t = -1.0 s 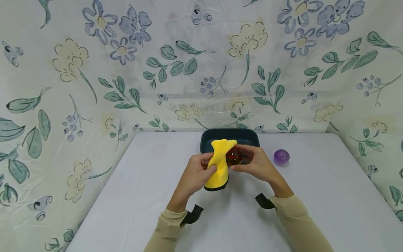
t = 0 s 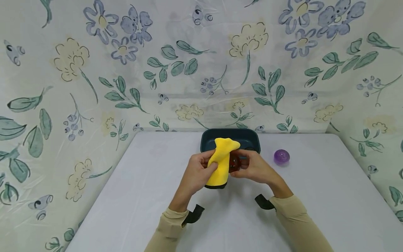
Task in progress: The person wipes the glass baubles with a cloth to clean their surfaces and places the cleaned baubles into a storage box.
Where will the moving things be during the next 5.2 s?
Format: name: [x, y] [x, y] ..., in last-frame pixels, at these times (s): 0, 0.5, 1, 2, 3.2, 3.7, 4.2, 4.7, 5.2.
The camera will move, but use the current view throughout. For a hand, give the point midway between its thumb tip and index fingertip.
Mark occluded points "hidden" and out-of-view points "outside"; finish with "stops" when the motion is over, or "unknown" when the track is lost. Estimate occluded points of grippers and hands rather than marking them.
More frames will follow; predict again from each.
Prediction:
yellow cloth with black trim: [220, 162] [217, 162] [216, 163] [222, 173] [214, 186] stops
red glass bauble: [233, 163] [228, 166] [226, 165] [225, 158] [212, 133] [210, 130] [210, 136] [210, 142] [210, 144]
left hand: [209, 155] [206, 154] [206, 156] [207, 160] [188, 181] stops
right hand: [219, 163] [215, 166] [216, 164] [224, 155] [215, 131] [209, 130] [208, 136] [205, 141] [205, 144]

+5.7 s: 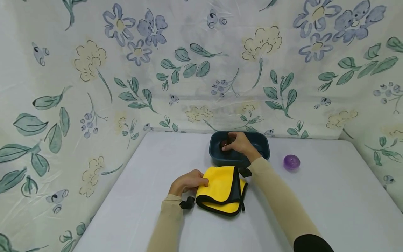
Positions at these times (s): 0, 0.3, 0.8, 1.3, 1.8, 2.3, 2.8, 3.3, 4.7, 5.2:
yellow cloth with black trim: [222, 189] [221, 189] [221, 189] [222, 189] [222, 189] [222, 188] [223, 189] [225, 187] [223, 160] [231, 164]
red glass bauble: [225, 146] [255, 144] stops
purple glass bauble: [292, 162] [292, 162] [292, 162] [292, 162] [292, 162] [291, 161] [291, 162] [287, 163] [259, 150] [245, 156]
left hand: [194, 184] [194, 184] [195, 183] [195, 183] [195, 183] [194, 182] [202, 181] [206, 175] [207, 153] [217, 156]
right hand: [216, 140] [227, 131] [268, 135] [280, 149] [278, 159] [278, 160] [278, 160] [275, 161] [250, 150] [238, 154]

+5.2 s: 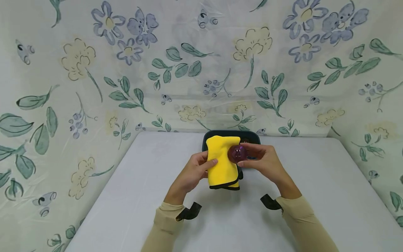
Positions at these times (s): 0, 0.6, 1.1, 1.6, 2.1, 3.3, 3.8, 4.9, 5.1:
purple glass bauble: [237, 155] [235, 155] [232, 155] [235, 154] [235, 157] [231, 166] [234, 158] [238, 155] [239, 156]
left hand: [209, 156] [212, 159] [211, 162] [211, 163] [209, 159] [210, 159] [212, 163] [215, 165] [215, 164]
right hand: [230, 153] [226, 153] [223, 153] [225, 153] [224, 157] [219, 165] [222, 158] [226, 156] [226, 156]

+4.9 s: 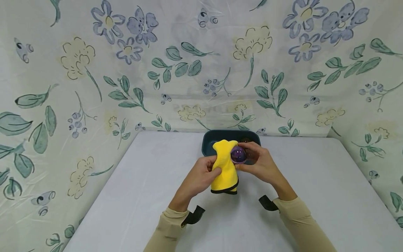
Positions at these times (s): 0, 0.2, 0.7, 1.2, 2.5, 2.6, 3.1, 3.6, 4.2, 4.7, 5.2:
purple glass bauble: [238, 155] [238, 155] [238, 156] [239, 159] [233, 163] [233, 161] [235, 155] [238, 154] [239, 156] [239, 157] [238, 161]
right hand: [225, 155] [226, 155] [224, 157] [225, 156] [220, 162] [221, 162] [224, 156] [226, 154] [228, 156] [227, 156] [224, 160]

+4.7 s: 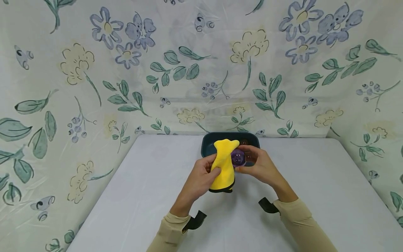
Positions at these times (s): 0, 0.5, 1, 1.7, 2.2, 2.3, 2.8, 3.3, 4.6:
purple glass bauble: [238, 159] [237, 162] [232, 166] [231, 164] [233, 158] [234, 157] [236, 157] [237, 159] [234, 166]
right hand: [226, 158] [223, 162] [219, 167] [220, 164] [222, 158] [223, 157] [224, 157] [224, 159] [221, 167]

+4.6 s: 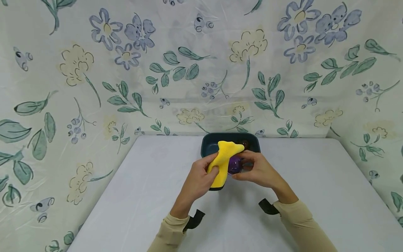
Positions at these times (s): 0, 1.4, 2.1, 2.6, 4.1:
right hand: [221, 166] [224, 160] [226, 161] [222, 167] [225, 159]

